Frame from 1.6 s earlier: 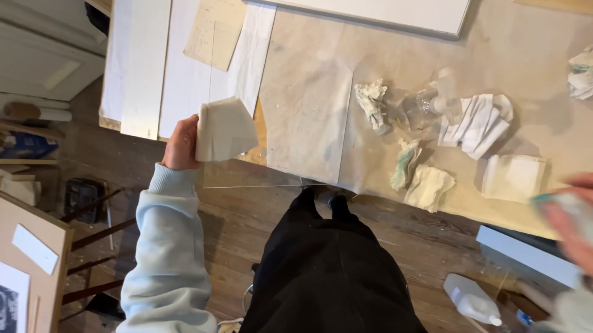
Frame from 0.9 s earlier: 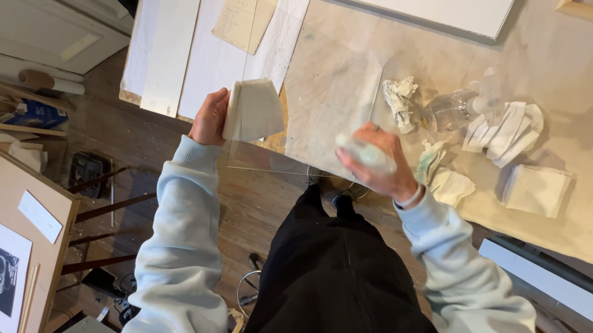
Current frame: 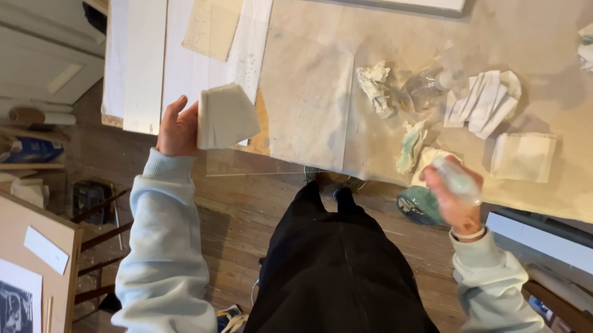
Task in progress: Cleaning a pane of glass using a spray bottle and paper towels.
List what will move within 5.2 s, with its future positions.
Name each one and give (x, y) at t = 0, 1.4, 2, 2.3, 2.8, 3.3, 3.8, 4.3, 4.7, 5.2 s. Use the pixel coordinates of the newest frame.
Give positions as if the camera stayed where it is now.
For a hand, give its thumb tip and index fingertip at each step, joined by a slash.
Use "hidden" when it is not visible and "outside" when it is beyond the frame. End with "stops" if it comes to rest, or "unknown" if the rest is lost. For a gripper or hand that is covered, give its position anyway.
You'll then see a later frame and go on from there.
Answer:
clear glass pane: (280, 104) (286, 102) (270, 69) (265, 72) (252, 63) (273, 74) (269, 68) (277, 75) stops
thick pad of folded paper towels: (227, 117) (229, 108) (223, 91) (223, 96) (222, 91) (223, 94) (226, 91) (224, 92) (227, 93) (238, 95)
spray bottle of blue glass cleaner: (435, 192) outside hidden hidden hidden hidden hidden hidden hidden hidden
crumpled green-stained paper towel: (411, 146) (411, 146) (361, 85) (346, 39) (320, 24) (240, 5) (319, 41) (234, 44) (342, 80) (308, 59)
left hand: (180, 98)/(220, 95) (190, 85)/(222, 90) (184, 73)/(221, 81) (184, 83)/(217, 86) (187, 82)/(219, 82) (181, 78)/(221, 84) (182, 75)/(222, 81) (181, 73)/(222, 82) (194, 77)/(222, 82) (217, 87)/(233, 82)

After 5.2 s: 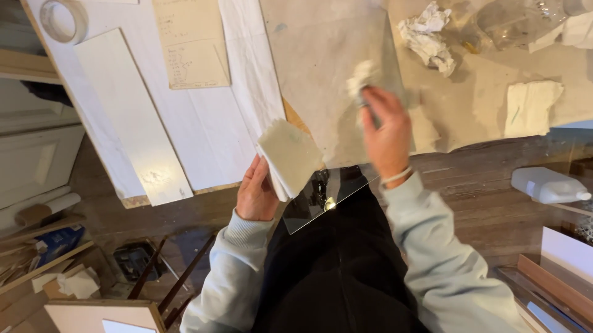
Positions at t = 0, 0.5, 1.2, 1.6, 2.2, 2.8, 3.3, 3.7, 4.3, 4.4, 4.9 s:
thick pad of folded paper towels: (289, 157) (286, 160) (282, 160) (285, 158) (280, 157) (277, 159) (274, 162) (273, 162) (279, 154) (273, 156) (282, 166)
crumpled green-stained paper towel: (362, 83) (337, 111) (187, 236) (414, 111) (240, 214) (278, 206) (410, 139) (301, 196) (224, 186) (203, 200) (306, 84)
left hand: (263, 161)/(272, 143) (262, 162)/(272, 143) (261, 163)/(270, 141) (261, 165)/(273, 139) (256, 163)/(272, 147) (254, 164)/(270, 145) (250, 165)/(267, 147) (249, 166)/(264, 147) (247, 170)/(267, 157) (248, 168)/(268, 154) (252, 170)/(270, 152)
right hand: (364, 111)/(362, 91) (347, 148)/(351, 123) (258, 232)/(236, 217) (415, 128)/(422, 111) (290, 229)/(278, 210) (315, 222)/(309, 207) (411, 162)/(413, 147) (343, 201)/(335, 183) (273, 194)/(259, 172) (269, 197)/(252, 174) (321, 114)/(316, 94)

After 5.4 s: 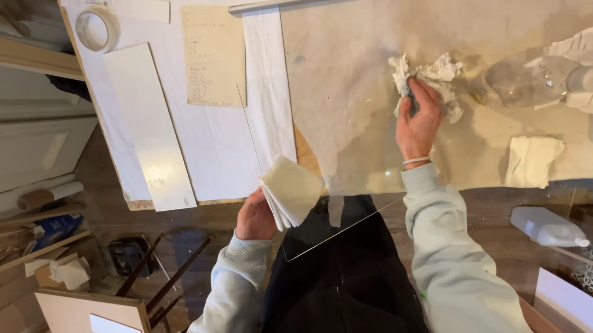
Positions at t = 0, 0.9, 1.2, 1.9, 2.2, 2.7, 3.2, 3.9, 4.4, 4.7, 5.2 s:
clear glass pane: (329, 143) (332, 142) (337, 145) (319, 154) (328, 148) (328, 147) (321, 145) (327, 148) stops
thick pad of folded paper towels: (291, 191) (290, 189) (283, 202) (267, 190) (275, 187) (282, 190) (287, 191) (285, 192) (294, 182) (279, 191) (287, 184)
crumpled green-stained paper towel: (402, 79) (382, 65) (179, 105) (454, 30) stops
cream paper towel with a green mark: (533, 161) (533, 161) (533, 161) (533, 161) (532, 152) (399, 70) (387, 60) (403, 74) (180, 159) (409, 94) (191, 169)
left hand: (262, 190)/(282, 173) (259, 189)/(281, 176) (257, 186)/(277, 176) (244, 188)/(262, 170) (246, 186)/(266, 167) (248, 189)/(271, 175) (254, 192)/(277, 180) (246, 190)/(268, 180) (242, 189)/(265, 175) stops
right hand: (406, 96)/(410, 77) (384, 81)/(385, 61) (256, 117)/(246, 86) (475, 133)/(493, 118) (527, 157)/(542, 146) (406, 67)/(409, 55) (386, 74)/(386, 60) (409, 90)/(404, 71) (243, 165)/(219, 147) (413, 110)/(410, 93) (233, 187)/(212, 166)

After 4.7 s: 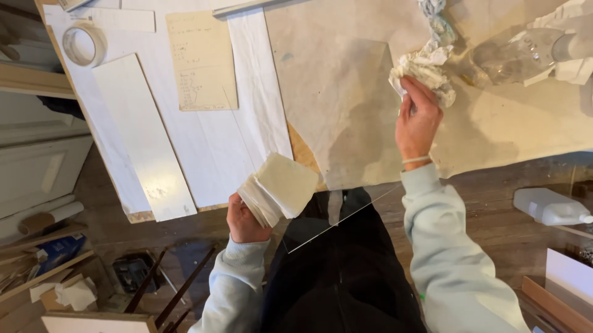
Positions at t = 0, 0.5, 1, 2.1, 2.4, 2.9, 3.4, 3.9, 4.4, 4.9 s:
clear glass pane: (322, 141) (323, 140) (321, 135) (326, 139) (316, 139) (321, 135) (317, 133) (313, 136) (318, 139) (296, 136)
thick pad of folded paper towels: (278, 189) (285, 181) (278, 185) (288, 181) (272, 186) (270, 181) (272, 176) (271, 183) (275, 178) (242, 177)
cream paper towel with a green mark: (398, 80) (185, 170) (395, 103) (216, 191) (406, 124) (330, 155) (271, 202) (412, 155) (294, 237) (498, 134)
left hand: (238, 190)/(263, 174) (240, 188)/(263, 172) (238, 188)/(263, 171) (233, 196)/(240, 190) (231, 187)/(257, 171) (246, 190)/(249, 171) (236, 188)/(251, 170) (229, 181)/(260, 164) (230, 179)/(262, 162) (204, 201)/(228, 185)
right hand: (404, 97)/(399, 79) (231, 186)/(207, 165) (400, 120)/(396, 104) (260, 207)/(240, 192) (413, 140)/(411, 125) (348, 191)/(343, 178) (301, 230)/(288, 214) (414, 172)/(413, 158) (328, 254)/(320, 243) (551, 134)/(563, 118)

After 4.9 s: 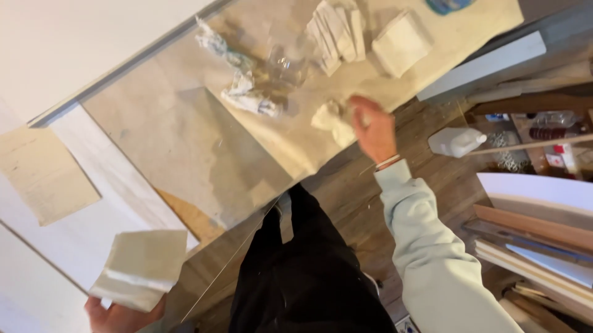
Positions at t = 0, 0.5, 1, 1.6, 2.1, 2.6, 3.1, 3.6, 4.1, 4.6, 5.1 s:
clear glass pane: (181, 202) (196, 200) (186, 199) (188, 194) (185, 195) (190, 191) (169, 193) (153, 206) (149, 206) (142, 212) (160, 210)
thick pad of folded paper towels: (139, 268) (158, 272) (164, 267) (167, 260) (164, 266) (174, 255) (148, 277) (140, 270) (136, 267) (125, 276) (134, 274)
square folded white paper towel: (402, 43) (405, 59) (212, 102) (189, 111) (159, 209) (164, 130) (124, 248) (215, 212) (184, 214) (208, 266) (244, 190)
left hand: (98, 317)/(128, 284) (106, 306)/(126, 268) (114, 300)/(139, 264) (113, 296)/(146, 261) (112, 304)/(153, 261) (126, 300)/(162, 258) (92, 312)/(141, 262) (69, 312)/(133, 258) (66, 309)/(134, 254) (53, 323)/(126, 262) (54, 324)/(129, 262)
right hand: (354, 110)/(353, 95) (391, 70)/(395, 54) (208, 115)/(198, 103) (182, 142)/(164, 129) (157, 209)/(128, 204) (157, 174)/(137, 165) (137, 234)/(120, 230) (189, 246)/(179, 249) (185, 226)/(176, 227) (193, 283)/(187, 289) (231, 228)/(221, 219)

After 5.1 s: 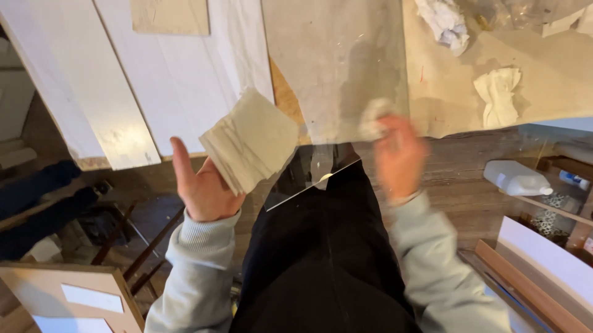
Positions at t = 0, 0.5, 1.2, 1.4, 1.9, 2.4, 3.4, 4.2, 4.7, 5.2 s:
clear glass pane: (310, 88) (315, 88) (301, 82) (296, 80) (298, 80) (308, 81) (305, 80) (309, 73) (304, 83) (288, 84)
thick pad of folded paper towels: (249, 141) (246, 138) (242, 137) (239, 140) (242, 140) (252, 136) (248, 146) (245, 135) (252, 140) (234, 144)
square folded white paper towel: (375, 118) (288, 176) outside (395, 110) (392, 105) (389, 38) (182, 26) (281, 114) (369, 79) (265, 194)
left hand: (166, 147)/(242, 126) (174, 138)/(233, 118) (160, 147)/(231, 127) (160, 143)/(225, 125) (168, 142)/(230, 125) (182, 144)/(235, 127) (185, 152)/(236, 121) (167, 148)/(236, 124) (166, 146)/(238, 123) (148, 155)/(233, 124)
right hand: (362, 150)/(359, 136) (378, 144)/(376, 128) (390, 5)/outside (401, 114)/(397, 93) (399, 109)/(397, 88) (392, 55)/(381, 31) (258, 23)/outside (300, 134)/(279, 114) (343, 103)/(339, 101) (322, 148)/(315, 148)

